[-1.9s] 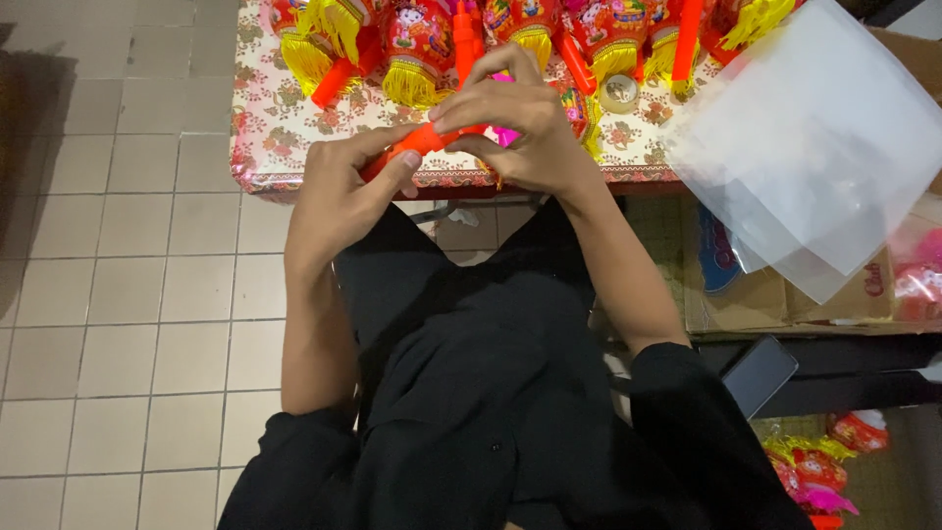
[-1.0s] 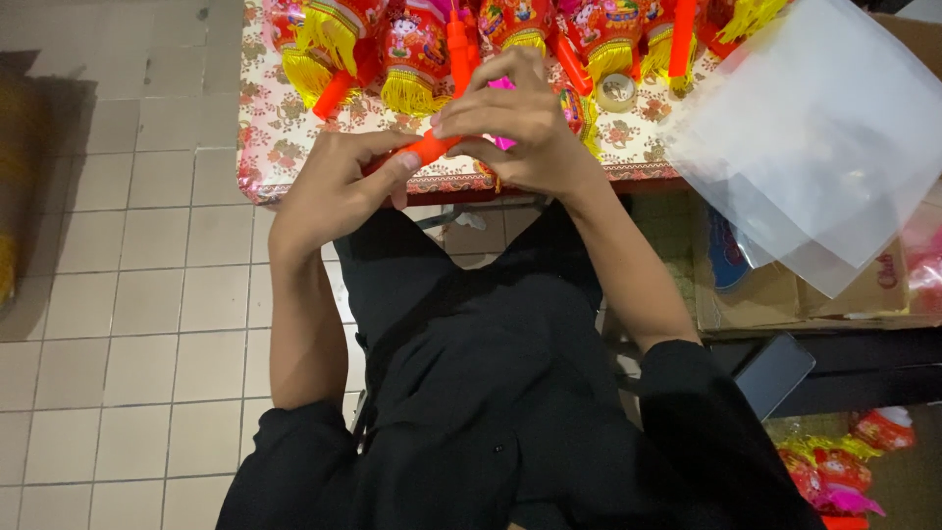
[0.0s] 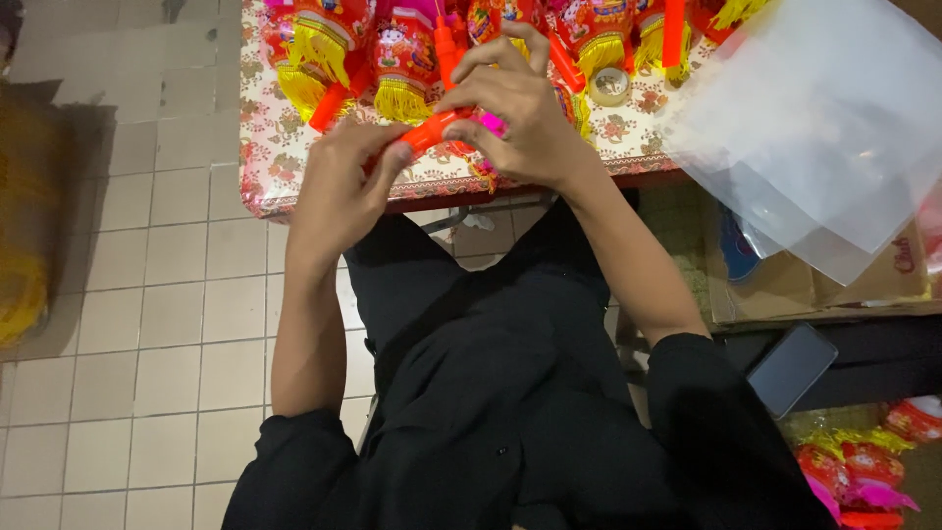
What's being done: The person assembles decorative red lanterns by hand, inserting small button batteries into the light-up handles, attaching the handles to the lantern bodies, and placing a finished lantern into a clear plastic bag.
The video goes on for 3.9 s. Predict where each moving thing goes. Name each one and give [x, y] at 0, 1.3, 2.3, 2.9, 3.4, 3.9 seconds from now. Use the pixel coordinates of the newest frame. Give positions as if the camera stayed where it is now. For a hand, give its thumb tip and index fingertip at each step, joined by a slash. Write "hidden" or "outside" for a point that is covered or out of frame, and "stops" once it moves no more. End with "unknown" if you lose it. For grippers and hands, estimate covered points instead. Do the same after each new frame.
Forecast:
red plastic light-up handle: [422, 137] [415, 129] [426, 125] [411, 116] [370, 116] [370, 124]
red lantern with pink roof and yellow tassel: [539, 118] [539, 118] [539, 118] [539, 118] [543, 69] [500, 119]
left hand: [416, 145]/[412, 147] [418, 140]/[400, 101] [435, 140]/[421, 115] [390, 128]/[412, 122] [373, 129]/[389, 91] [370, 152]/[400, 116]
right hand: [437, 125]/[440, 109] [439, 119]/[442, 99] [445, 103]/[447, 93] [517, 136]/[524, 43] [534, 121]/[565, 26] [536, 160]/[555, 78]

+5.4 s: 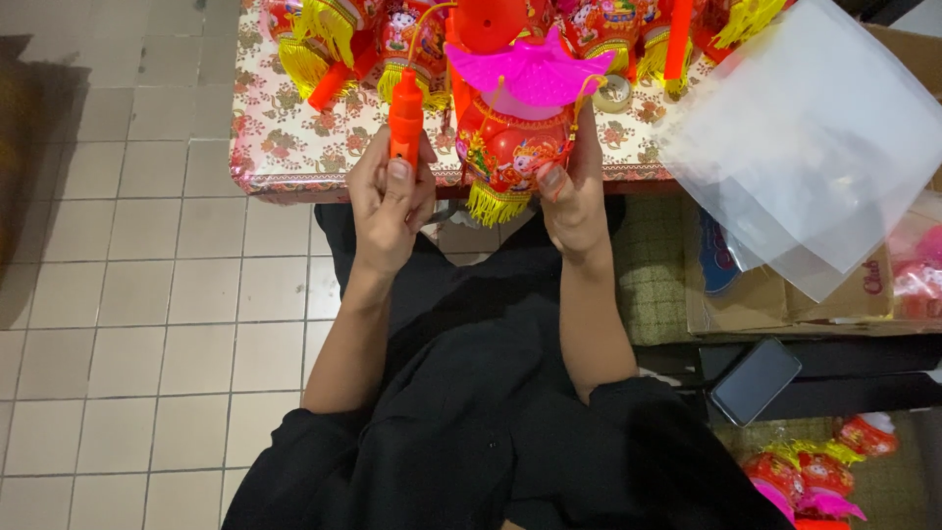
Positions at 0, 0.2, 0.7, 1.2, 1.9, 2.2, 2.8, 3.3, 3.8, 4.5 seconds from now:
red plastic light-up handle: [405, 130] [407, 136] [411, 135] [406, 140] [406, 118] [419, 111] [431, 128] [439, 131] [455, 130] [460, 128]
red lantern with pink roof and yellow tassel: [518, 130] [517, 129] [518, 128] [516, 130] [552, 83] stops
left hand: [404, 162]/[432, 157] [406, 159]/[436, 164] [411, 155]/[445, 144] [400, 151]/[433, 170] [410, 131]/[403, 100] [422, 127]/[418, 99] [429, 115]/[450, 110] [433, 119]/[449, 115] [461, 147]/[447, 114] [471, 155]/[449, 108]
right hand: [554, 180]/[579, 100] [559, 187]/[580, 104] [554, 187]/[582, 99] [558, 173]/[579, 101] [535, 121]/[575, 40] [512, 123]/[558, 42] [461, 129]/[471, 105] [464, 136]/[487, 125] [475, 135]/[489, 108] [487, 129]/[492, 108]

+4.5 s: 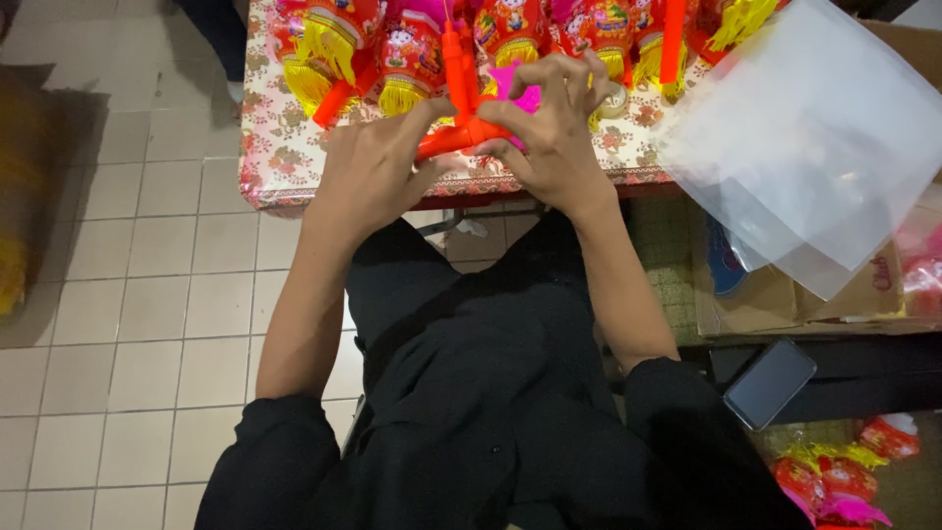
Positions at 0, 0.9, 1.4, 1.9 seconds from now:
red plastic light-up handle: [453, 140] [451, 117] [455, 137] [458, 144]
left hand: [464, 166]/[442, 121] [446, 116]/[437, 119] [459, 133]/[446, 132] [454, 131]/[433, 164]
right hand: [479, 141]/[484, 119] [457, 109]/[473, 91] [475, 123]/[475, 116] [468, 148]/[474, 126]

